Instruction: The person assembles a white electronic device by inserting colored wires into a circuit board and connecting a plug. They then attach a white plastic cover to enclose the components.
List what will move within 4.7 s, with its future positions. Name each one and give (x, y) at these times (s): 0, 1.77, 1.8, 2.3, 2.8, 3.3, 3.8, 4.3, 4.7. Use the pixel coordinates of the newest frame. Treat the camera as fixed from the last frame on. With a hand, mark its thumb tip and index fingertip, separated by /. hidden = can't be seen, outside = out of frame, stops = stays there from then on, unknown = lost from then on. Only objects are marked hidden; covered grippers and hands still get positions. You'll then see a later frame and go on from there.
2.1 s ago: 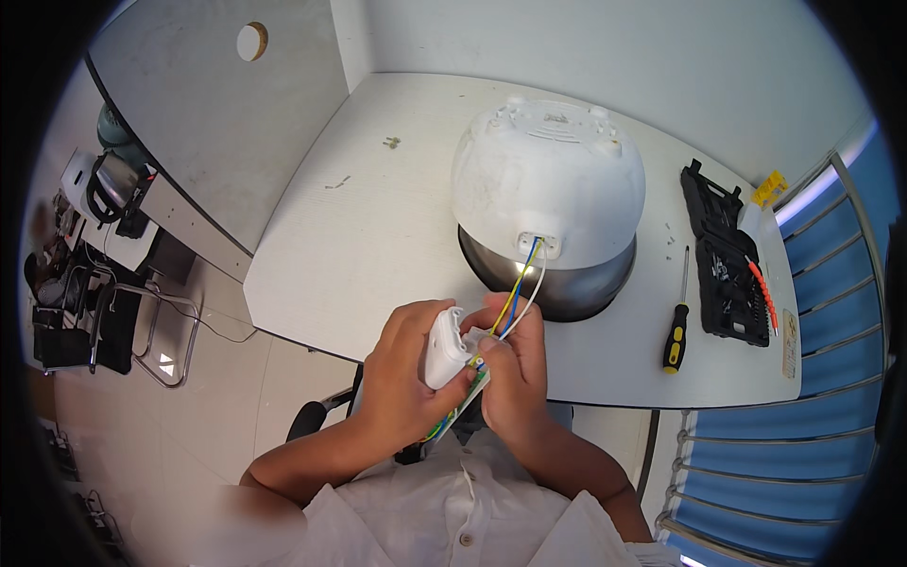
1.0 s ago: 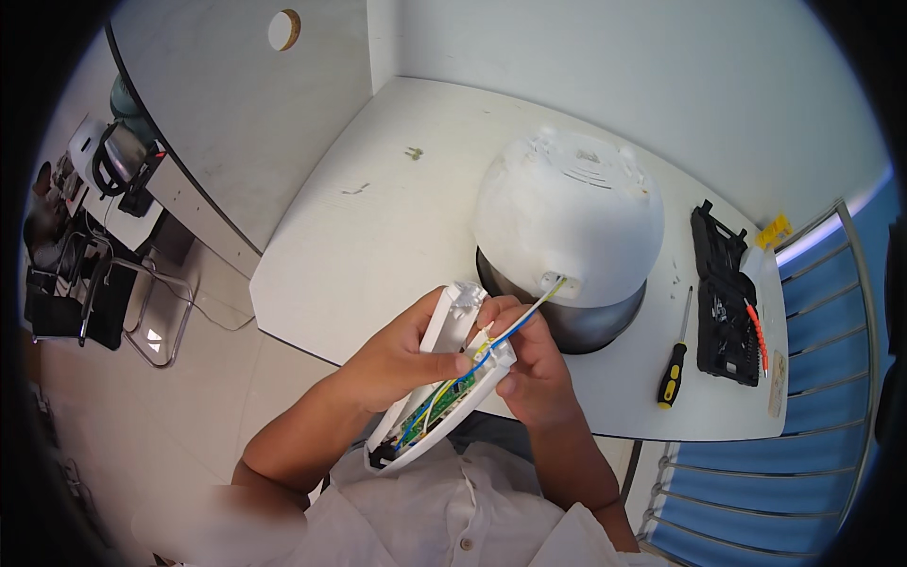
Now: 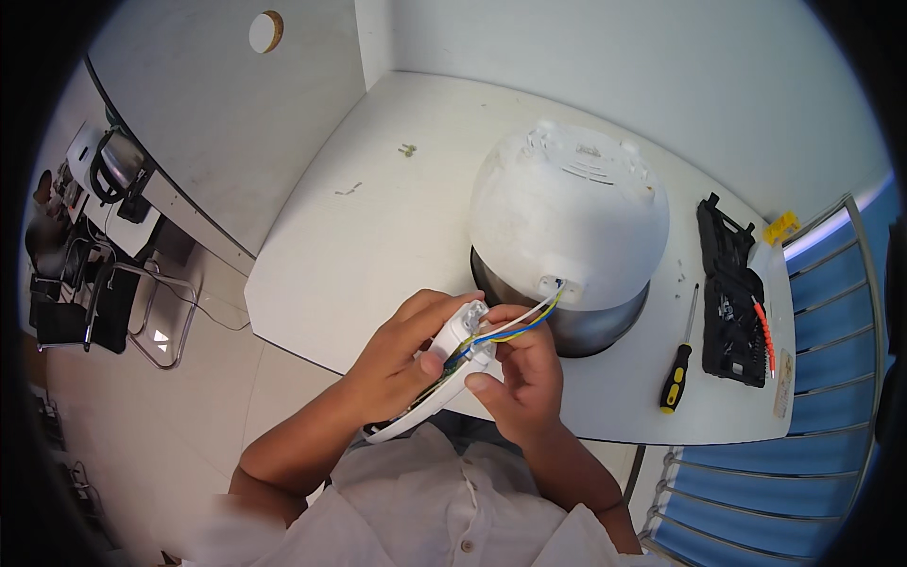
white plastic handle cover: (432, 361) (461, 369) (461, 368) (462, 365) (466, 366) (470, 367) (467, 366) (470, 367) (469, 381)
white handle housing with circuit board: (441, 395) (471, 388) (471, 387) (475, 386) (477, 387) (483, 388) (479, 388) (483, 388) (482, 401)
left hand: (452, 366)/(475, 299) (461, 374)/(478, 327) stops
right hand: (464, 381)/(485, 334) (469, 400)/(491, 356) (469, 400)/(491, 356) (473, 397)/(495, 354) (477, 397)/(500, 354) (477, 399)/(505, 354) (477, 402)/(506, 353) (478, 402)/(508, 353) (494, 390)/(509, 342)

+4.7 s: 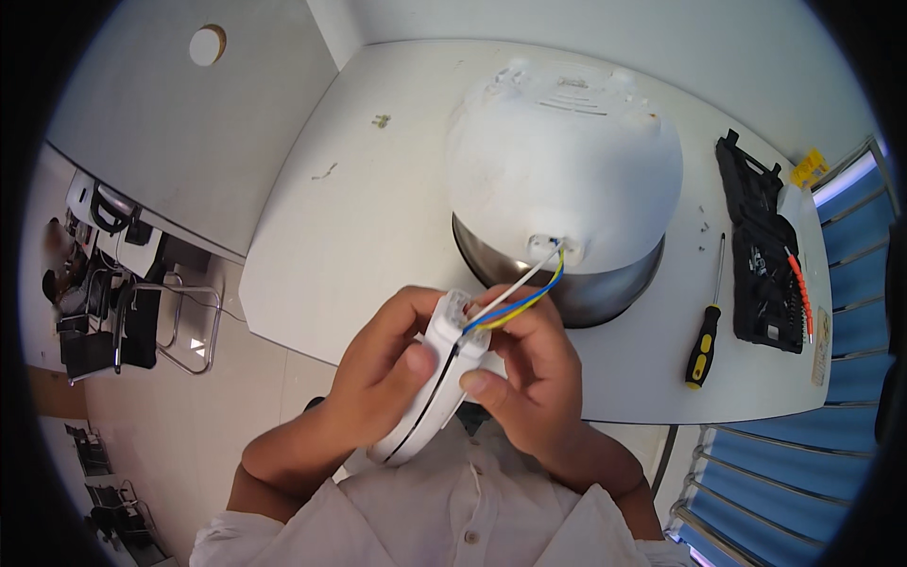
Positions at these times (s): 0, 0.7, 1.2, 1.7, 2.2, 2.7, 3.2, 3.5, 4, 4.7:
white plastic handle cover: (427, 371) (419, 400) (416, 401) (423, 397) (460, 391) (463, 401) (463, 399) (464, 405) (470, 393) (461, 390)
white handle housing with circuit board: (446, 393) (450, 419) (453, 421) (451, 410) (485, 401) (495, 407) (496, 403) (499, 405) (501, 397) (494, 393)
left hand: (424, 352)/(459, 309) (428, 339)/(478, 317) (430, 359)/(480, 323) (428, 353)/(467, 317) (441, 416)/(472, 330) (452, 438)/(485, 338) (481, 448)/(481, 345) (490, 443)/(483, 351) (491, 434)/(488, 345) (483, 436)/(472, 340)
right hand: (462, 379)/(476, 321) (485, 382)/(500, 322) (502, 391)/(512, 328) (481, 373)/(496, 319) (487, 414)/(512, 350) (485, 427)/(513, 379) (490, 441)/(520, 386) (472, 443)/(521, 394) (485, 432)/(522, 380) (480, 432)/(513, 379)

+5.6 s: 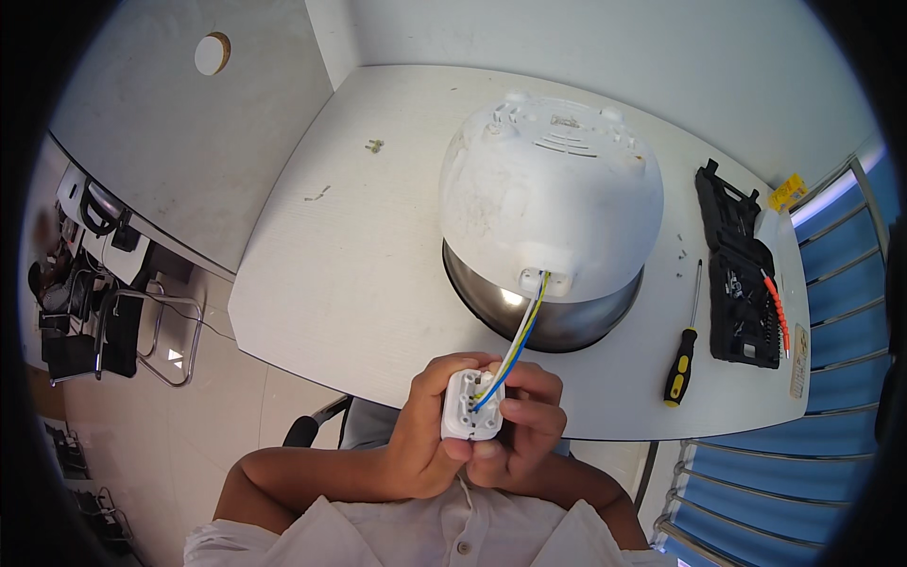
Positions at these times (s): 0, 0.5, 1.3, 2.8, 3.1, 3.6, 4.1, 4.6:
white plastic handle cover: (455, 407) (459, 418) (468, 445) (459, 381) (475, 385) (478, 397) (432, 396) (477, 358)
white handle housing with circuit board: (486, 411) (490, 421) (501, 441) (480, 396) (489, 407) (494, 413) (419, 388) (455, 361)
left hand: (473, 453)/(471, 358) (488, 451)/(476, 371) (484, 452)/(487, 396) (497, 435)/(491, 346) (495, 444)/(498, 352) (496, 448)/(494, 365) (472, 416)/(481, 344) (509, 306)/(503, 274)
right hand: (475, 447)/(510, 401) (476, 457)/(512, 418) (484, 485)/(529, 440) (483, 399)/(518, 349) (506, 415)/(516, 354) (506, 412)/(499, 373) (496, 406)/(516, 356) (509, 416)/(458, 385)

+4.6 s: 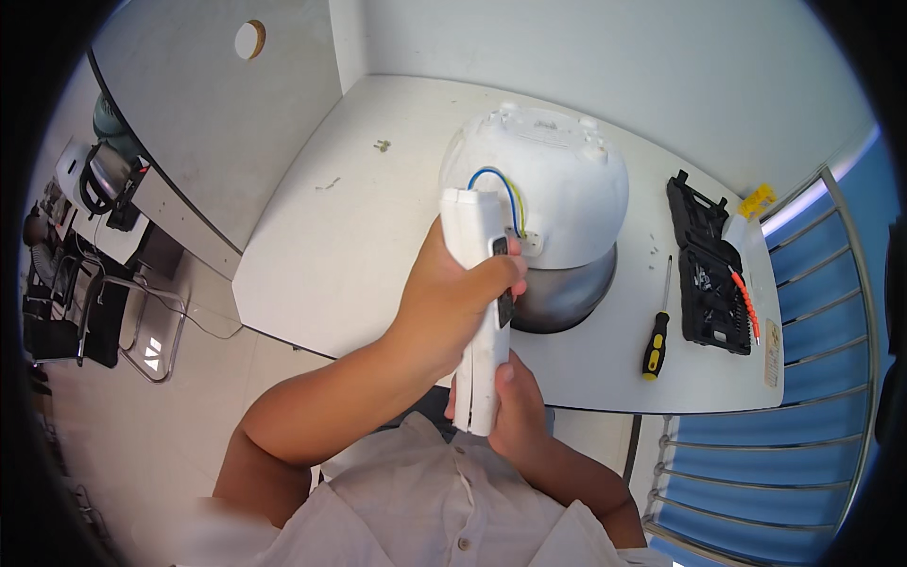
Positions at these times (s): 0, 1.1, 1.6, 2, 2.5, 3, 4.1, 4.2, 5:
white plastic handle cover: (483, 312) (537, 297) (481, 297) (461, 286) (454, 317) (505, 354) (518, 342) (517, 343) (450, 324)
white handle housing with circuit board: (465, 315) (523, 292) (465, 298) (483, 281) (470, 303) (513, 336) (523, 326) (522, 326) (462, 313)
left hand: (514, 260)/(508, 239) (568, 289)/(544, 232) (490, 260)/(520, 204) (430, 228)/(480, 228) (475, 346)/(386, 222) (532, 396)/(550, 338) (543, 375)/(553, 326) (541, 373)/(551, 326) (453, 377)/(484, 348)
right hand: (512, 363)/(460, 350) (534, 320)/(502, 298) (507, 361)/(461, 333) (452, 379)/(495, 318) (489, 380)/(525, 355) (538, 396)/(574, 347) (551, 371)/(577, 328) (551, 374)/(576, 328) (709, 360)/(631, 287)

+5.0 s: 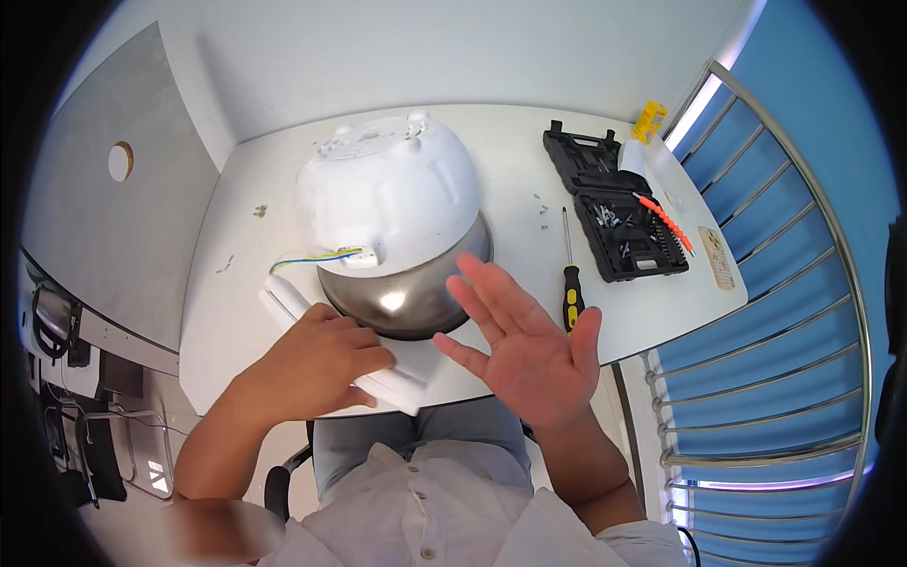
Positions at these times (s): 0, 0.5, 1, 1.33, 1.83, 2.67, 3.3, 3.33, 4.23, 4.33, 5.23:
white plastic handle cover: (347, 357) (344, 354) (371, 323) (330, 341) stops
white handle housing with circuit board: (354, 343) (352, 340) (379, 310) (341, 329) stops
left hand: (369, 403)/(385, 369) (345, 362)/(365, 337) (371, 329)/(399, 297) (366, 376)/(370, 298) (364, 390)/(362, 348) (357, 397)/(359, 358) (358, 391)/(360, 358) (359, 392)/(360, 358) (306, 345)/(311, 322) (294, 336)/(290, 309) (423, 360)/(402, 353)
right hand: (600, 305)/(484, 264) (577, 302)/(456, 260) (549, 319)/(415, 291) (482, 315)/(335, 324) (471, 321)/(313, 341) (475, 329)/(311, 348) (481, 336)/(316, 346) (481, 337)/(316, 346) (433, 423)/(358, 311) (506, 378)/(415, 268) unknown

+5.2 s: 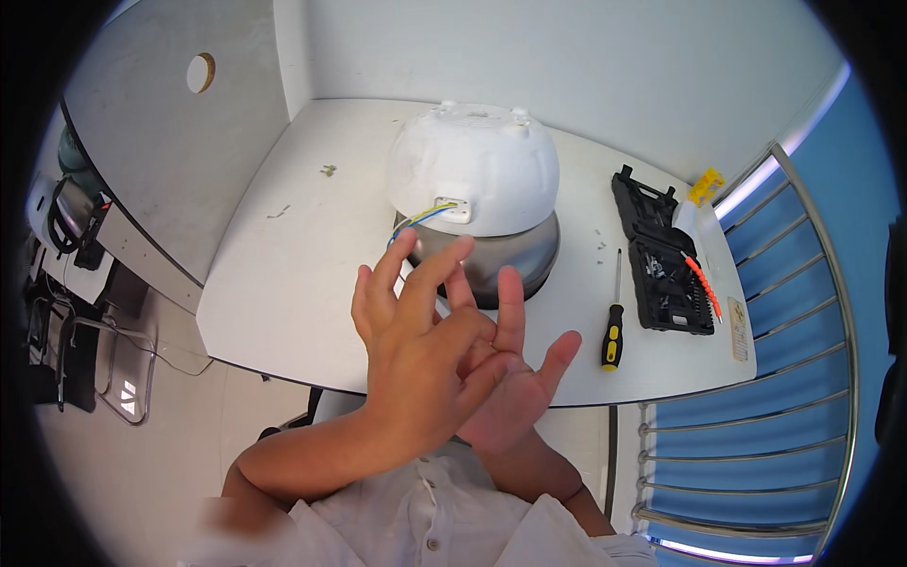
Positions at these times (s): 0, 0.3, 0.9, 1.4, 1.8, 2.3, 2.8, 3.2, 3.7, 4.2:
left hand: (493, 357)/(480, 345) (469, 351)/(450, 343) (438, 354)/(418, 343) (407, 355)/(411, 346) (409, 352)/(409, 346) (406, 359)/(410, 346) (363, 310)/(349, 280) (366, 302)/(353, 278) (358, 303)/(346, 278) (427, 328)/(390, 278)

